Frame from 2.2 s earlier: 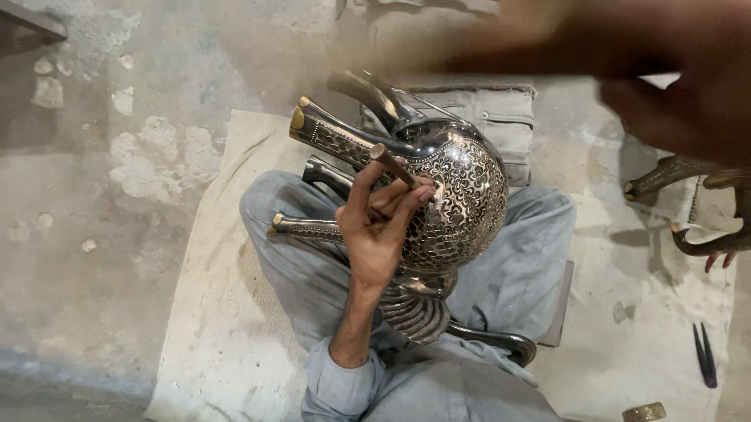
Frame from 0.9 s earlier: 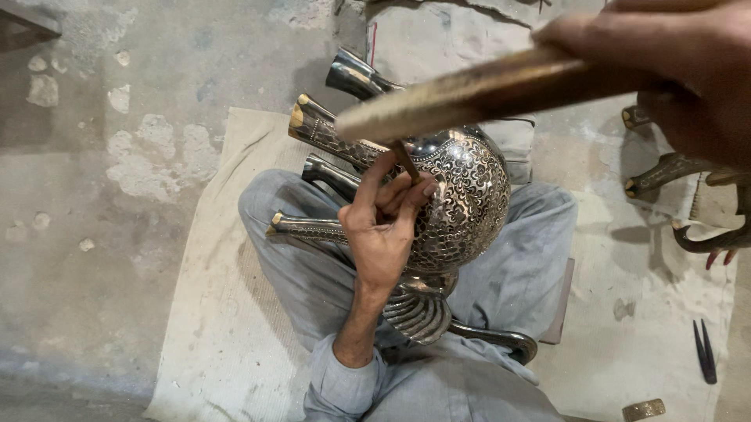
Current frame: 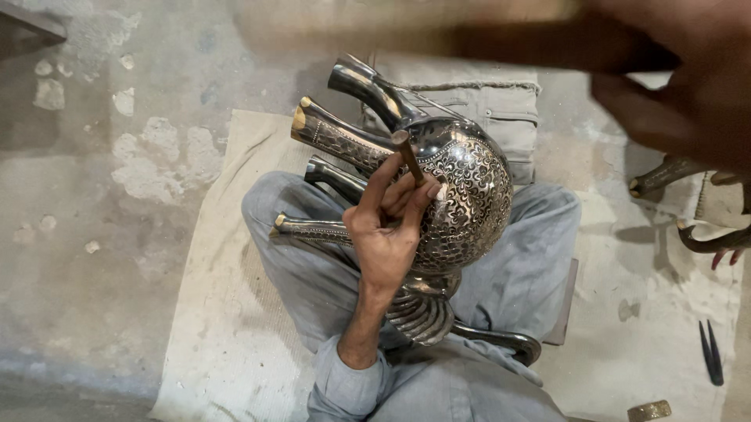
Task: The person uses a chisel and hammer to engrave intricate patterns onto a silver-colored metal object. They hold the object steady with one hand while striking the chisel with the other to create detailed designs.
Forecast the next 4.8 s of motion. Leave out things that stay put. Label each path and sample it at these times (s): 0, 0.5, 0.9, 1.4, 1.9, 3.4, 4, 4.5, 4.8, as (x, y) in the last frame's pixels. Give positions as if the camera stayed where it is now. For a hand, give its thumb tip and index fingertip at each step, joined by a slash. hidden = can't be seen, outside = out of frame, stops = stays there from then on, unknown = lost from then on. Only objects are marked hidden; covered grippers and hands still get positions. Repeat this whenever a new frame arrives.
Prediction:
wooden striking stick: (481, 33) (471, 55) (467, 99) (476, 78) (491, 69) (489, 83) (482, 58) (494, 68) (493, 56)
right hand: (590, 79)/(549, 34) (577, 90)/(527, 34) (547, 91)/(479, 38) (565, 92)/(538, 38) (569, 94)/(546, 42) (584, 69)/(529, 17) (599, 71)/(560, 20) (598, 72)/(570, 20) (599, 74)/(581, 27)

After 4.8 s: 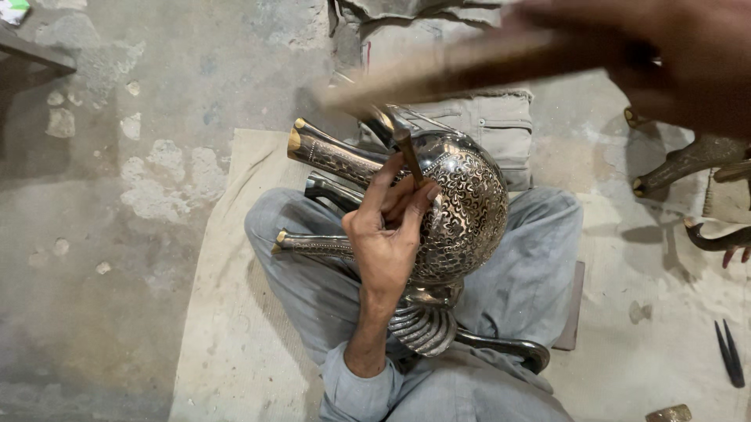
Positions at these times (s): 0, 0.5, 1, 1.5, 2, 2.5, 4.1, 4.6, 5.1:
wooden striking stick: (487, 66) (487, 77) (477, 83) (485, 92) (509, 107) (465, 11) (532, 44) (544, 12) (546, 16)
right hand: (593, 78)/(572, 33) (591, 75)/(550, 32) (570, 79)/(517, 24) (583, 87)/(527, 41) (553, 92)/(507, 69) (572, 73)/(520, 23) (603, 73)/(554, 20) (600, 65)/(541, 13) (602, 72)/(546, 22)

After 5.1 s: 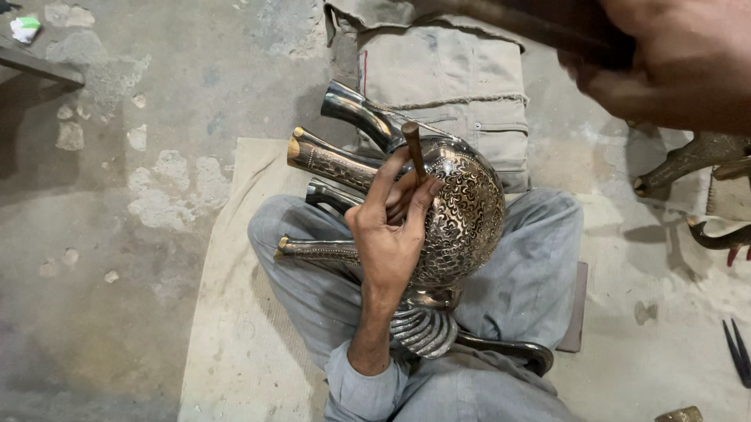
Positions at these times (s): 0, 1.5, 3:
wooden striking stick: (540, 21) (506, 89) (528, 131)
small metal chisel: (417, 154) (426, 158) (391, 157)
left hand: (429, 182)/(409, 144) (434, 189)/(421, 149) (416, 176)/(386, 143)
right hand: (597, 74)/(540, 26) (603, 83)/(538, 37) (584, 143)/(546, 101)

